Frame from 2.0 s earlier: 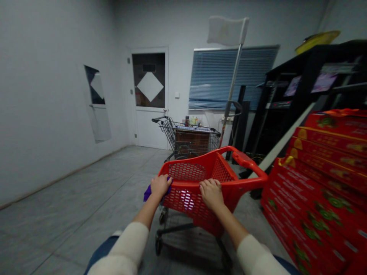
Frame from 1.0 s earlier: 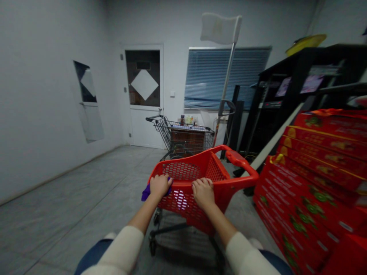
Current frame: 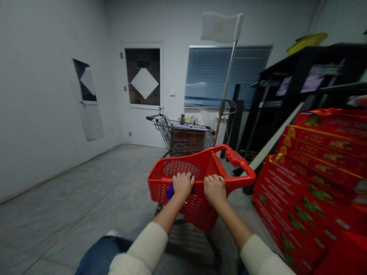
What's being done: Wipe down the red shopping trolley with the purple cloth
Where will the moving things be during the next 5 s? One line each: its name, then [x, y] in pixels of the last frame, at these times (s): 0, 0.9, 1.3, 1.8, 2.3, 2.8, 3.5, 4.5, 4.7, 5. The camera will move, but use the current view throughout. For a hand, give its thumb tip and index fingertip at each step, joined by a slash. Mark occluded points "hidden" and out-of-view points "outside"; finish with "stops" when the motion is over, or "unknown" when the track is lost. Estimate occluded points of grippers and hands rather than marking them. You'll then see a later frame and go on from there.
red shopping trolley: [192, 189] [193, 189] [193, 188] [194, 189] [194, 189] [190, 187] [188, 184] stops
purple cloth: [173, 189] [179, 189] [162, 188] [186, 189] [163, 187] [173, 185] [180, 185] [181, 183] [178, 181] [178, 180]
left hand: [193, 177]/[189, 177] [198, 176]/[195, 176] [184, 177]/[180, 177] [206, 176]/[201, 176] [184, 176]/[180, 176] [195, 172]/[191, 174] [202, 171]/[199, 172] [203, 172]/[200, 172] [191, 169]/[190, 170] [192, 169]/[190, 171]
right hand: [205, 181]/[205, 183] [206, 180]/[206, 182] [216, 178]/[215, 178] [216, 178]/[215, 180] [213, 178]/[213, 181] [204, 178]/[202, 176] [208, 178]/[207, 178] [214, 177]/[210, 171] [217, 177]/[215, 169] [216, 178]/[213, 169]

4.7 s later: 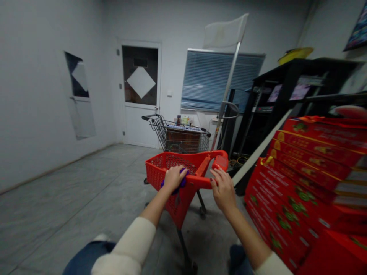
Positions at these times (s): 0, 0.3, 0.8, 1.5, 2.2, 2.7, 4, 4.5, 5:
purple cloth: [173, 183] [173, 182] [176, 183] [175, 182] [164, 184] [155, 182] [145, 172] [173, 166] [164, 167]
left hand: [186, 170]/[185, 172] [187, 170]/[186, 172] [191, 171]/[190, 172] [191, 170]/[189, 172] [191, 172]/[187, 172] [180, 165]/[176, 166] [172, 162]/[168, 162] [200, 170]/[198, 165] [194, 165]/[186, 159]
right hand: [212, 179]/[210, 171] [211, 180]/[208, 171] [219, 174]/[214, 165] [210, 171]/[207, 163] [204, 170]/[201, 163] [201, 168]/[199, 162] [206, 169]/[204, 161] [205, 170]/[202, 163] [203, 170]/[200, 164]

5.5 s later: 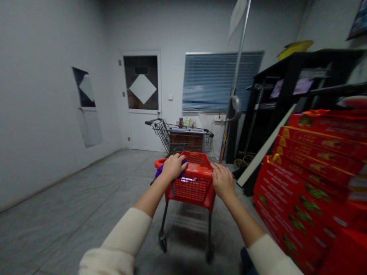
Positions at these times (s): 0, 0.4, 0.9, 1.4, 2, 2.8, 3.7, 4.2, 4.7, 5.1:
purple cloth: [165, 170] [175, 169] [158, 172] [166, 168] [165, 175] [166, 173] [144, 181] [143, 182] [157, 181] [156, 172]
left hand: [187, 163]/[185, 161] [201, 167]/[198, 166] [179, 158]/[176, 158] [187, 160]/[185, 160] [191, 168]/[187, 167] [191, 167]/[188, 166] [169, 164]/[167, 164] [165, 168]/[163, 163] [162, 181]/[157, 174] [161, 173]/[157, 165]
right hand: [214, 171]/[211, 164] [204, 171]/[202, 167] [203, 172]/[200, 170] [204, 174]/[202, 172] [203, 180]/[203, 168] [196, 179]/[207, 163] [184, 180]/[187, 172] [176, 182]/[178, 171] [172, 187]/[165, 170] [187, 193]/[175, 177]

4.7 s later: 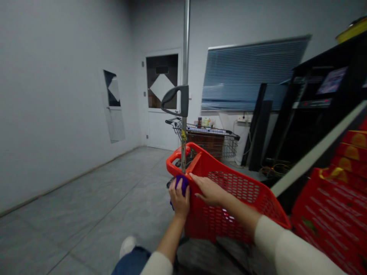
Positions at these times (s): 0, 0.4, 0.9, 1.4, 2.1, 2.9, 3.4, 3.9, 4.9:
red shopping trolley: [221, 197] [219, 196] [216, 190] [214, 186] [211, 184] [213, 178] [214, 177] stops
purple cloth: [180, 186] [179, 176] [184, 172] [188, 177] [190, 177] [196, 182] [197, 184] [201, 188] [211, 186]
left hand: [186, 187]/[180, 178] [185, 177]/[180, 168] [188, 174]/[186, 166] [191, 179]/[189, 172] [194, 176]/[192, 171] [197, 180]/[195, 177] [196, 180]/[194, 178] [200, 185]/[199, 182] [213, 187]/[211, 181]
right hand: [196, 195]/[189, 174] [214, 206]/[200, 183] [210, 198]/[193, 184] [206, 195]/[191, 180] [216, 201]/[199, 188] [214, 191]/[203, 180] [224, 196]/[211, 185] [224, 194]/[214, 185] [237, 205]/[223, 193]

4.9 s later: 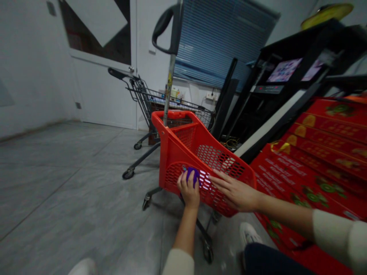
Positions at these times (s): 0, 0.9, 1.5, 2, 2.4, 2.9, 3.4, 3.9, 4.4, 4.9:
purple cloth: [192, 176] [197, 177] [200, 180] [198, 177] [197, 183] [207, 192] [213, 194] [204, 195] [190, 176] [182, 174]
left hand: [195, 178]/[193, 171] [200, 179]/[198, 171] [202, 183]/[200, 174] [202, 180]/[200, 172] [199, 185]/[197, 178] [209, 194]/[209, 186] [222, 199]/[223, 191] [205, 196]/[203, 188] [193, 176]/[189, 170] [182, 169]/[178, 165]
right hand: [228, 197]/[210, 185] [233, 200]/[214, 194] [236, 203]/[219, 196] [236, 203]/[219, 196] [240, 204]/[221, 197] [243, 211]/[228, 202] [245, 216]/[230, 205] [229, 200]/[216, 190] [216, 190]/[204, 179] [200, 173]/[190, 163]

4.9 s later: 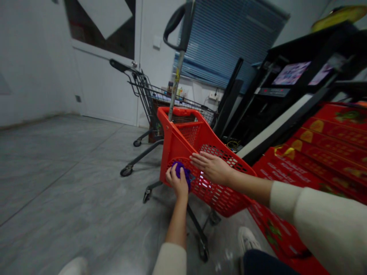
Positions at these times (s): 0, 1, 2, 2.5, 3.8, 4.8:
red shopping trolley: [201, 161] [199, 161] [197, 160] [195, 160] [191, 158] hidden
purple cloth: [182, 174] [191, 183] [188, 185] [192, 183] [183, 198] [172, 180]
left hand: [182, 169]/[178, 164] [189, 179]/[186, 174] [187, 175]/[185, 170] [190, 175]/[188, 170] [182, 197]/[179, 189] [170, 176]/[168, 170]
right hand: [201, 174]/[191, 163] [205, 177]/[193, 169] [208, 198]/[195, 177] [208, 196]/[198, 174] [192, 195]/[184, 171] unknown

